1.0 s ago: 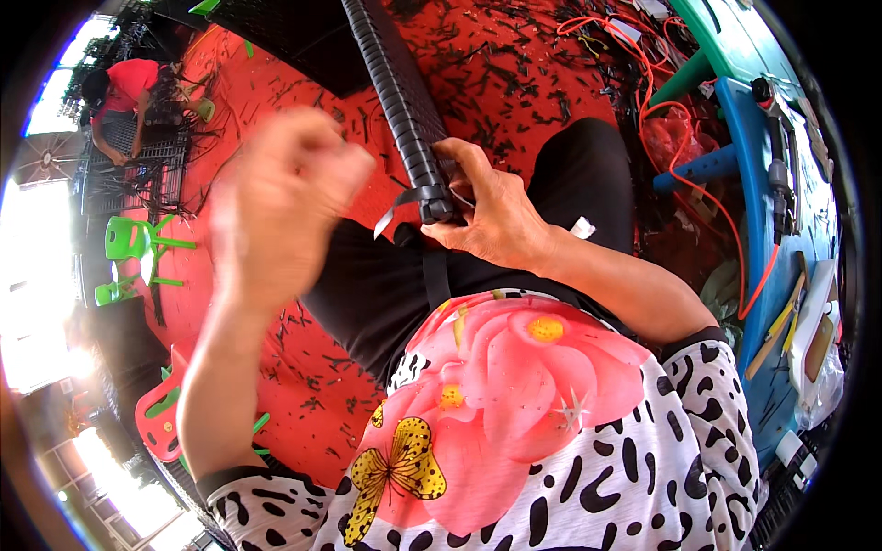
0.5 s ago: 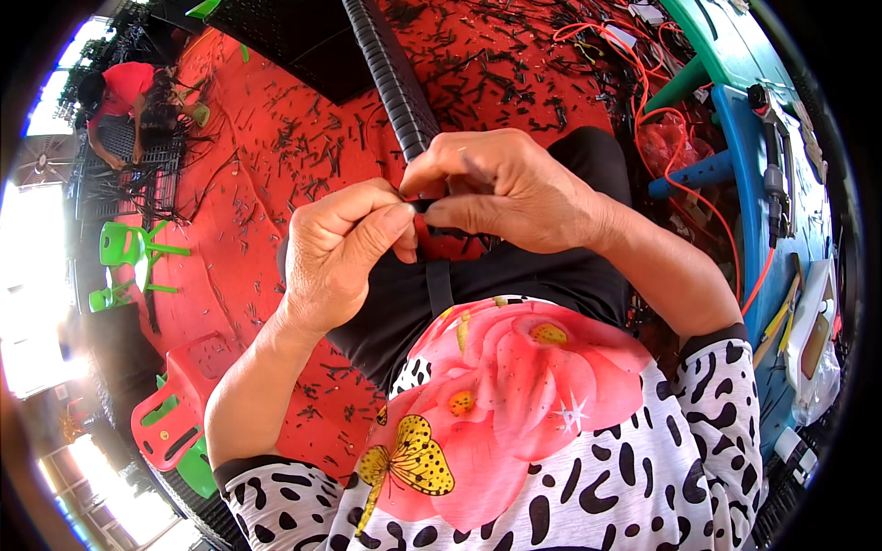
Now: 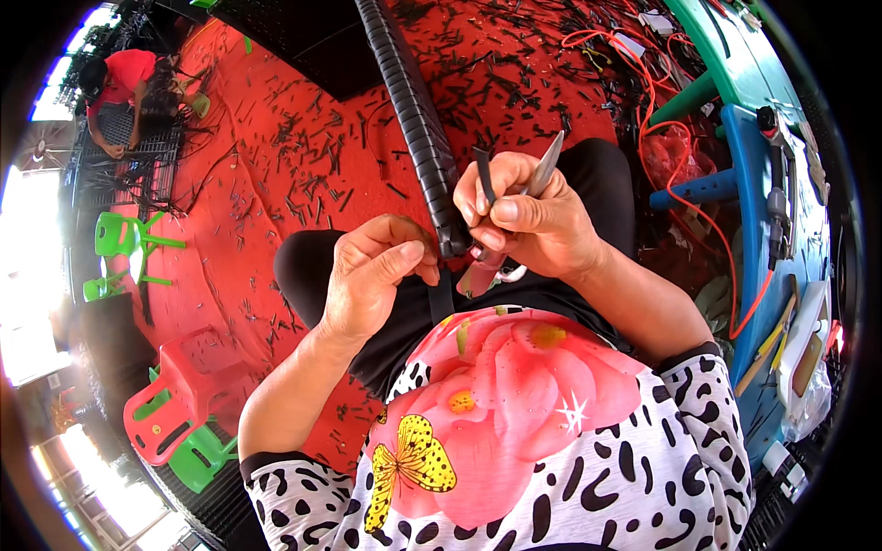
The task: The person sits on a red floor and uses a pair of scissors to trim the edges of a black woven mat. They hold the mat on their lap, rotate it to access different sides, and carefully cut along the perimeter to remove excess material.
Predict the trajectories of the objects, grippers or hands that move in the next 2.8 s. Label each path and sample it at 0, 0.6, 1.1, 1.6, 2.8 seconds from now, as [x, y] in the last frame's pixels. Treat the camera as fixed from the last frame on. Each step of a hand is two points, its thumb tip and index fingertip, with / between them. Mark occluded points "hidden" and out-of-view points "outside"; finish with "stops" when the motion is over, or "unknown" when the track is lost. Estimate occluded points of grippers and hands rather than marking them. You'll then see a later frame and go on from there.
pointed metal cutting tool with reddish handle: [524, 201] [526, 191] [525, 190] [531, 207] [542, 209]
black plastic weaving strip: [487, 186] [493, 186] [485, 179] [509, 197] [488, 230]
left hand: [412, 243]/[425, 249] [428, 225]/[445, 219] [429, 233]/[432, 236] [425, 255]/[429, 242] [432, 228]/[440, 196]
right hand: [502, 206]/[495, 206] [509, 203]/[500, 198] [505, 194]/[498, 193] [528, 207]/[519, 206] [529, 209]/[520, 202]

